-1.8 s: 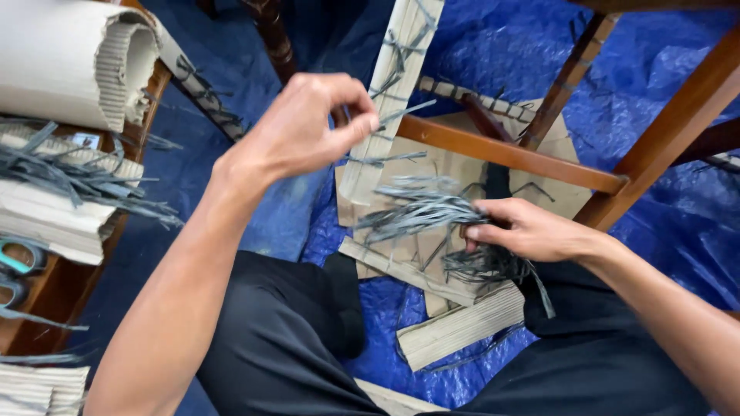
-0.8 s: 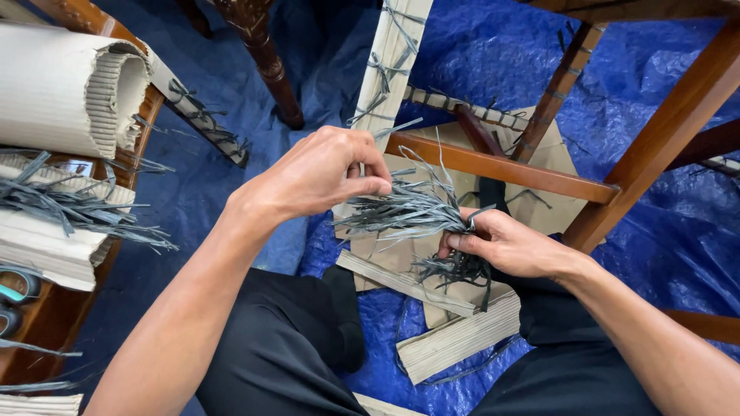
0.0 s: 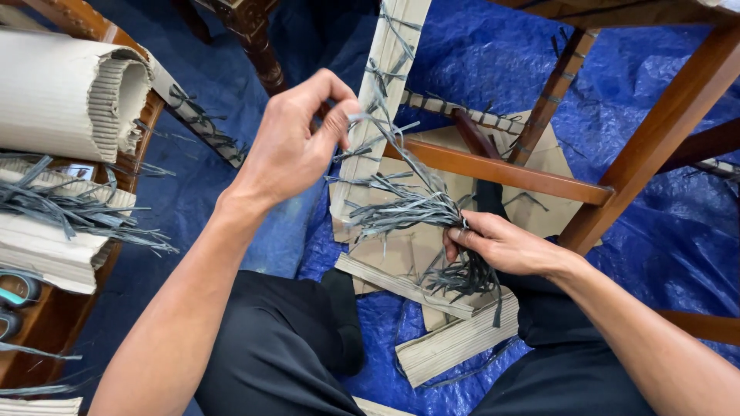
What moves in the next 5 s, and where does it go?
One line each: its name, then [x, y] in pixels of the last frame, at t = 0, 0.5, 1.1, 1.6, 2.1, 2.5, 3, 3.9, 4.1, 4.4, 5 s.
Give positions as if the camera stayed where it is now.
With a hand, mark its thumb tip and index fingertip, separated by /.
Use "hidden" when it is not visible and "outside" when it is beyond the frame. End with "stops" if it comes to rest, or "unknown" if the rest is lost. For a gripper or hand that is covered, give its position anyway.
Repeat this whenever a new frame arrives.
bundle of grey plastic ties: [453, 229] [448, 235] [442, 283] [425, 278] stops
grey plastic tie strand: [395, 144] [366, 122] [309, 140] [348, 145] [374, 17] outside outside outside outside outside outside
left hand: [360, 109]/[353, 116] [307, 61]/[321, 77] [243, 44]/[270, 68] [301, 41]/[320, 70] [349, 19]/[363, 41] outside outside outside outside outside outside
right hand: [451, 232]/[452, 248] [447, 238]/[450, 253] [440, 279]/[449, 277] [408, 200]/[390, 200] [517, 72]/[501, 69] [434, 22]/[428, 17] outside outside outside outside outside

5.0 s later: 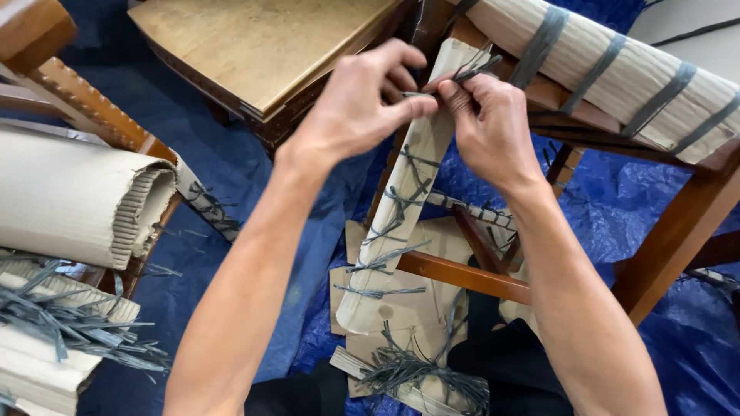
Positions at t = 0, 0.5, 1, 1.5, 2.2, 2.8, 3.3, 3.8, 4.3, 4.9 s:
grey plastic tie strand: [445, 84] [454, 83] [434, 111] [441, 101] [438, 92] [444, 89] [435, 88] [436, 88] [437, 88] [423, 83]
left hand: [435, 91]/[423, 56] [434, 97]/[426, 93] [429, 101]/[429, 92] [435, 78]/[426, 102] [432, 79]/[437, 82] [416, 70]/[418, 78] [445, 97]/[440, 83] [429, 94]/[426, 72] [417, 90]/[413, 88] [425, 78]/[408, 75]
right hand: [442, 83]/[435, 83] [446, 86]/[444, 87] [436, 107]/[439, 101] [443, 98]/[448, 94] [439, 96]/[450, 93] [463, 107]/[473, 110] [441, 66]/[448, 69] [439, 82]/[450, 82] [447, 79]/[443, 82] [421, 79]/[424, 73]

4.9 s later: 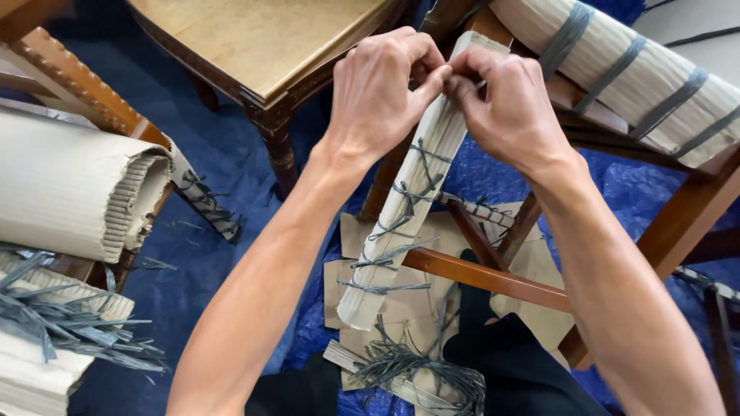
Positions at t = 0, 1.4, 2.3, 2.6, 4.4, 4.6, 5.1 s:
grey plastic tie strand: [449, 79] [455, 73] [453, 86] [455, 89] [347, 153] hidden hidden
left hand: [453, 73]/[434, 69] [456, 79]/[455, 55] [445, 73]/[457, 67] [450, 79]/[457, 73] [461, 415]/[454, 406] [422, 405]/[423, 391] [378, 377]/[386, 354]
right hand: [447, 74]/[451, 68] [454, 82]/[460, 76] [465, 87]/[468, 77] [463, 86]/[471, 83] outside outside outside

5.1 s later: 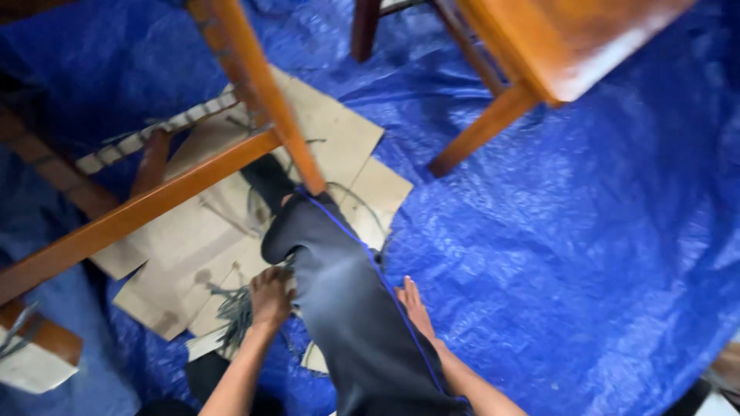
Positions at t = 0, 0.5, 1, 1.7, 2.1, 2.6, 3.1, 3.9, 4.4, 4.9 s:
narrow folded cardboard strip: [237, 329] [243, 303] [306, 254] [305, 254] [368, 221] [192, 182] [214, 142] [174, 134] [169, 133] [166, 130]
left hand: [293, 293]/[289, 273] [289, 264]/[293, 255] [366, 264]/[368, 255] [330, 260]/[330, 247] [357, 217]/[356, 215] [238, 189]/[238, 174] [214, 151]/[224, 145] [159, 156]/[184, 164] [153, 159]/[171, 164] [152, 154]/[169, 160]
right hand: [393, 307]/[398, 283] [413, 286]/[420, 267] [501, 281]/[501, 263] [611, 217]/[600, 210] [612, 141]/[595, 138] [306, 236]/[300, 212] [323, 111]/[333, 105] [296, 88]/[304, 79] [293, 105]/[292, 86] [304, 117]/[294, 90]

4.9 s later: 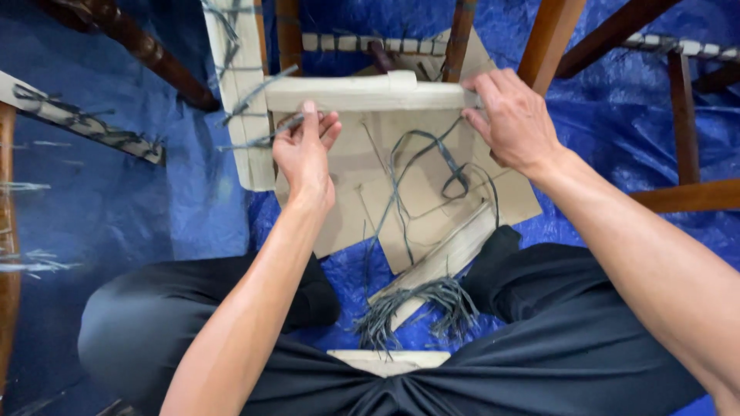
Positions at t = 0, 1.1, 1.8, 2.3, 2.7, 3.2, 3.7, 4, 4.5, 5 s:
bundle of grey plastic ties: [416, 295] [404, 245] [410, 203] [409, 209] [415, 220] [422, 259] [419, 294] stops
narrow folded cardboard strip: [376, 94] [401, 106] stops
grey plastic tie strand: hidden hidden hidden hidden [363, 157] [369, 170] [279, 81] [389, 107] [384, 169] [372, 147]
left hand: [309, 105]/[317, 114] [354, 160]/[356, 157] [356, 156]/[351, 153] [359, 150]/[359, 154] [347, 139]/[355, 145] [326, 111]/[340, 125] outside/[205, 14] [358, 9]/[372, 40] [369, 122]/[369, 96] [359, 122]/[365, 99]
right hand: [465, 116]/[471, 87] [405, 240]/[400, 231] [409, 201]/[404, 207] [404, 204]/[401, 212] [417, 212]/[414, 219] [430, 249]/[435, 254] [425, 230]/[435, 215] [383, 169]/[368, 145] [388, 214]/[378, 211] [381, 120]/[370, 115]

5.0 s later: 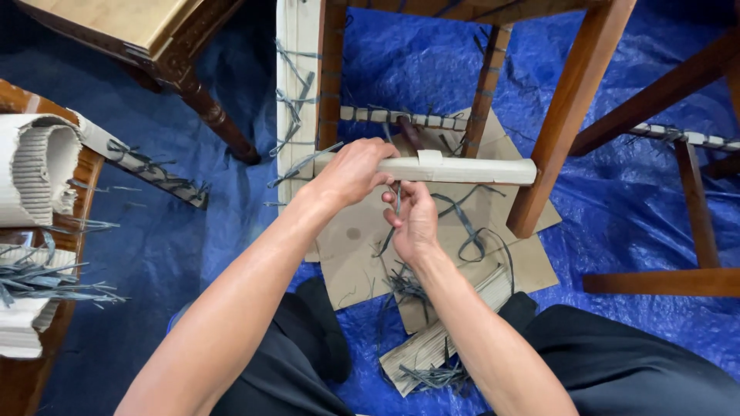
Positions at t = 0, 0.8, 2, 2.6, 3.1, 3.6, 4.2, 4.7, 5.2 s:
grey plastic tie strand: [398, 202] [400, 186] [406, 156] [399, 173] [402, 177] [402, 162] [405, 167] [403, 172] [407, 178]
left hand: [388, 180]/[394, 161] [411, 152]/[397, 154] [399, 172]/[399, 167] [402, 154]/[388, 152] [403, 167]/[397, 161] [402, 157]/[396, 154] [398, 198]/[396, 191] [385, 233]/[385, 228] [399, 183]/[403, 173]
right hand: [408, 179]/[397, 174] [410, 164]/[391, 170] [407, 98]/[403, 114] [397, 196]/[404, 176] [426, 203]/[413, 214] [447, 110]/[420, 123] [406, 133]/[405, 133] [407, 108]/[411, 116] [404, 166]/[401, 164]

